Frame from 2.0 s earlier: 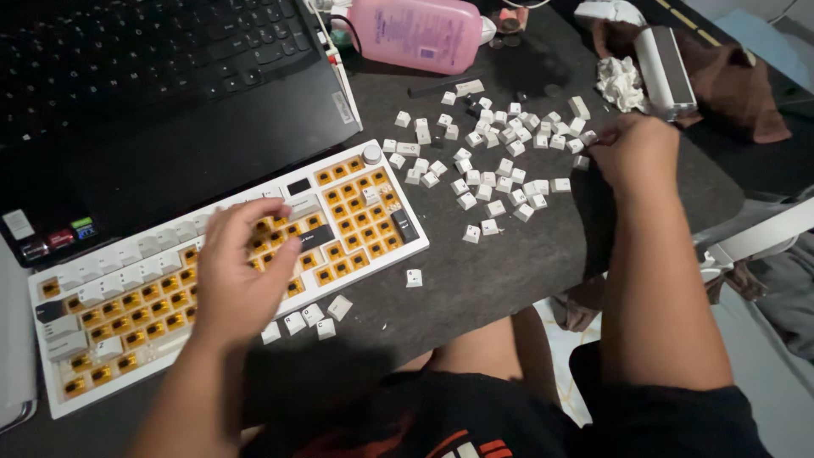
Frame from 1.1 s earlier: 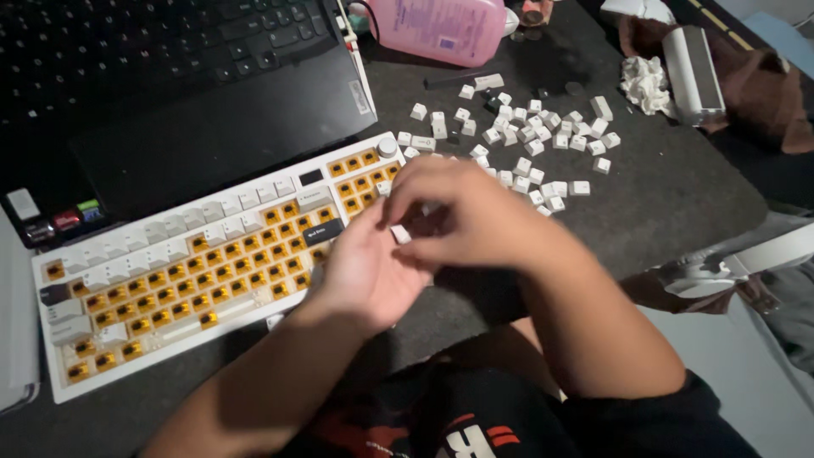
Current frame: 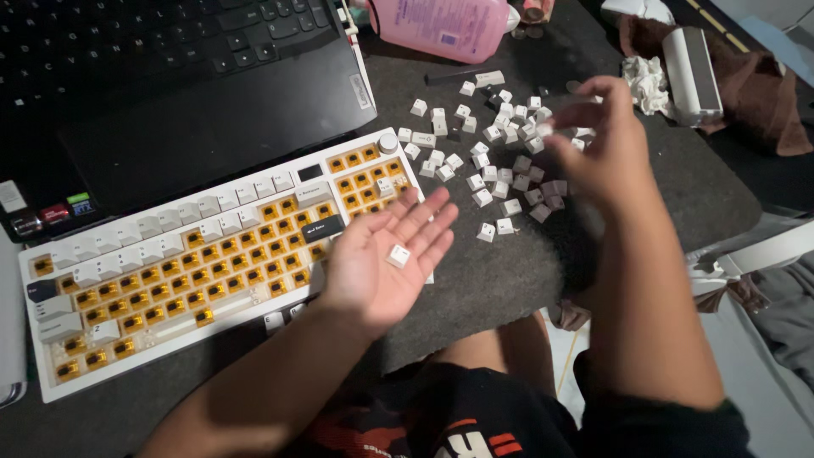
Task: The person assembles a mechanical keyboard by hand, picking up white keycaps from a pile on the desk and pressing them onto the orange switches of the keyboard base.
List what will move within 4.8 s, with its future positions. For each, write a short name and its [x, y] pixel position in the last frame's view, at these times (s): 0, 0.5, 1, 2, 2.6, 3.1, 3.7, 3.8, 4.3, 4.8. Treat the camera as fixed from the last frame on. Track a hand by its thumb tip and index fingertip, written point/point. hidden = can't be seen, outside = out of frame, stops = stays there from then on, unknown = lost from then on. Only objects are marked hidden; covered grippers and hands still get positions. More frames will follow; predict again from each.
white keycap: [398, 256] [397, 255] [405, 261] [408, 263] [387, 262] [384, 256] [385, 257] [383, 256] [381, 247] [376, 243]
white keycap: [544, 130] [403, 231] [412, 238] [413, 242] [392, 239] [388, 234] [389, 237] [389, 238] [385, 228] [381, 224]
white keycap: hidden [584, 130] [512, 156] [581, 124] [380, 251] [375, 244] [376, 246] [376, 246] [369, 240] [364, 237]
white keycap: hidden hidden hidden hidden hidden [483, 132] [449, 156] [400, 211] [400, 212] [394, 208]
left hand: [387, 210]/[413, 190] [381, 200]/[415, 195] [391, 210]/[428, 204] [398, 210]/[427, 207] [371, 213]/[399, 207] [362, 207]/[391, 200] [364, 210]/[395, 200] [367, 210]/[397, 200] [356, 201]/[396, 185] [346, 195]/[388, 180]
right hand: [538, 137]/[574, 91] [563, 142]/[563, 117] [513, 165]/[527, 133] [577, 124]/[615, 79] [499, 122]/[486, 100] [501, 127]/[486, 110] [465, 172]/[446, 126] [429, 216]/[407, 179] [459, 114]/[450, 108] [466, 125]/[458, 104]

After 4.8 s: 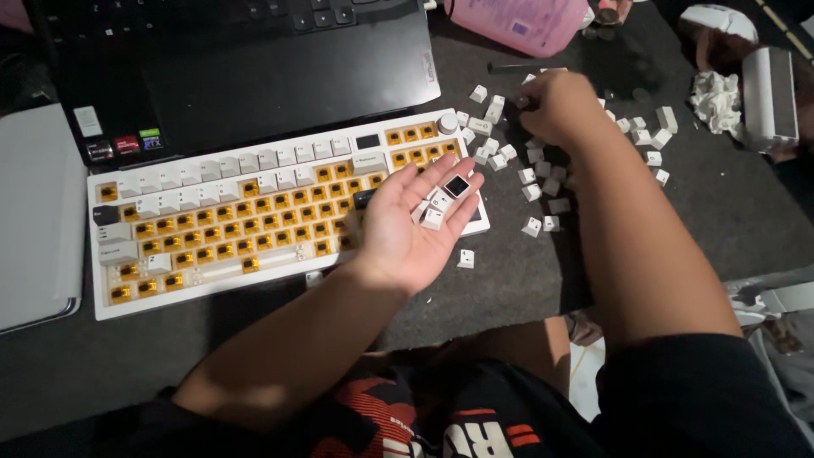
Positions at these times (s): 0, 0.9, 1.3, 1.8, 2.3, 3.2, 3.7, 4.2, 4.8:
white keycap: [432, 219] [417, 222] [423, 226] [420, 231] [429, 232] [424, 240] [433, 240] [436, 242] [433, 247]
white keycap: [440, 201] [424, 202] [430, 207] [427, 211] [437, 213] [442, 212] [446, 212] [448, 215] [446, 219]
white keycap: [421, 211] [401, 210] [406, 217] [402, 223] [412, 222] [413, 223] [419, 225] [424, 226] [422, 231]
white keycap: [455, 187] [443, 183] [449, 189] [446, 194] [457, 194] [459, 200] [460, 203] [464, 204] [462, 211]
white keycap: [524, 102] [406, 198] [411, 204] [408, 209] [418, 208] [418, 212] [425, 211] [430, 212] [427, 219]
white keycap: hidden hidden hidden hidden hidden [437, 219] [447, 227] [450, 230] [449, 236]
left hand: [412, 168]/[454, 159] [398, 173]/[436, 155] [391, 174]/[443, 158] [387, 177]/[442, 162] [397, 176]/[454, 162] [407, 188]/[452, 175] [416, 185]/[459, 170] [425, 187]/[464, 174] [418, 193]/[461, 180]
right hand: [530, 119]/[525, 97] [496, 185]/[500, 160] [641, 186]/[648, 180] [620, 228]/[618, 195] [608, 225]/[605, 201] [455, 227]/[453, 204] [574, 174]/[612, 130] [614, 136]/[637, 119] [617, 140]/[620, 131]

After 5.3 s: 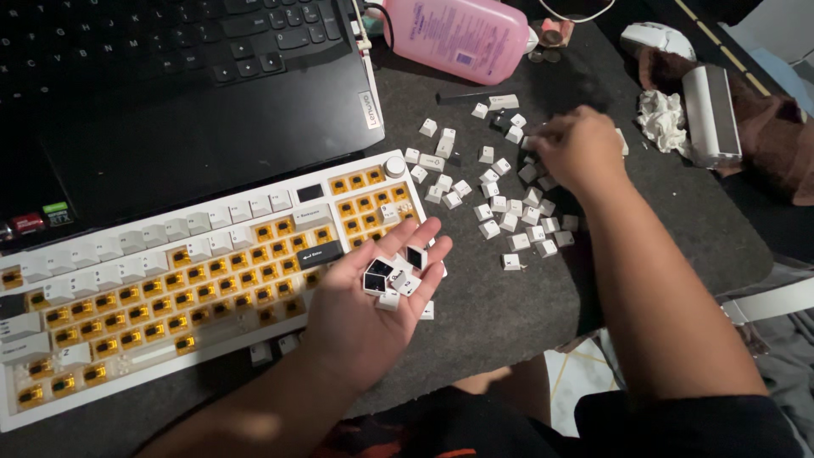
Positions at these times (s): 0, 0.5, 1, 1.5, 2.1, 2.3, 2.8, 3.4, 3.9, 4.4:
white keycap: [388, 299] [388, 299] [340, 270] [248, 268] [233, 311] [235, 315] [236, 323] [230, 334] [234, 337] [241, 336]
white keycap: [401, 267] [401, 268] [353, 246] [255, 245] [245, 287] [248, 292] [250, 299] [244, 309] [248, 312] [255, 312]
white keycap: [374, 284] [374, 283] [322, 257] [224, 263] [211, 301] [213, 304] [215, 309] [209, 322] [214, 324] [221, 323]
white keycap: [416, 257] [416, 258] [365, 220] [255, 222] [248, 263] [254, 267] [255, 273] [250, 285] [255, 287] [262, 288]
white keycap: [380, 268] [380, 267] [331, 243] [229, 249] [218, 285] [221, 288] [224, 294] [219, 306] [224, 308] [231, 308]
white keycap: [406, 282] [408, 283] [377, 279] [354, 324] [367, 309] [381, 310] [349, 346] [367, 337] [360, 345] [393, 256]
left hand: [369, 244]/[417, 223] [372, 244]/[419, 224] [314, 221]/[359, 200] [202, 235]/[232, 208] [189, 266]/[232, 241] [198, 268]/[240, 242] [202, 277]/[245, 244] [199, 287]/[239, 255] [204, 285]/[249, 255] [212, 289]/[257, 257]
right hand: [531, 146]/[537, 135] [515, 126]/[524, 99] [596, 119]/[599, 113] [380, 373]/[353, 355] [378, 313]/[377, 298] [396, 314]/[386, 294] [374, 359]/[371, 330] [373, 335]/[378, 330] [387, 356]/[364, 349] [402, 267]/[396, 249]

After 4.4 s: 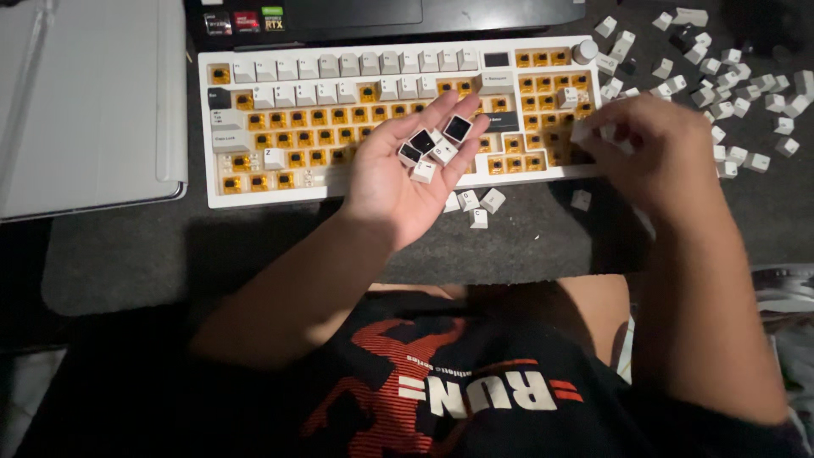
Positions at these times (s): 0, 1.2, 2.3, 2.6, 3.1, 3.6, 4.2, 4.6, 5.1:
white keycap: [581, 131] [553, 115] [583, 124] [591, 127] [546, 146] stops
right hand: [580, 147]/[585, 125] [569, 135]/[559, 125] [574, 128]/[557, 98] [584, 140]/[588, 116] [548, 161]/[552, 137] [554, 152]/[564, 135] [559, 154]/[563, 139] [553, 160]/[555, 140] [558, 150]/[565, 132]

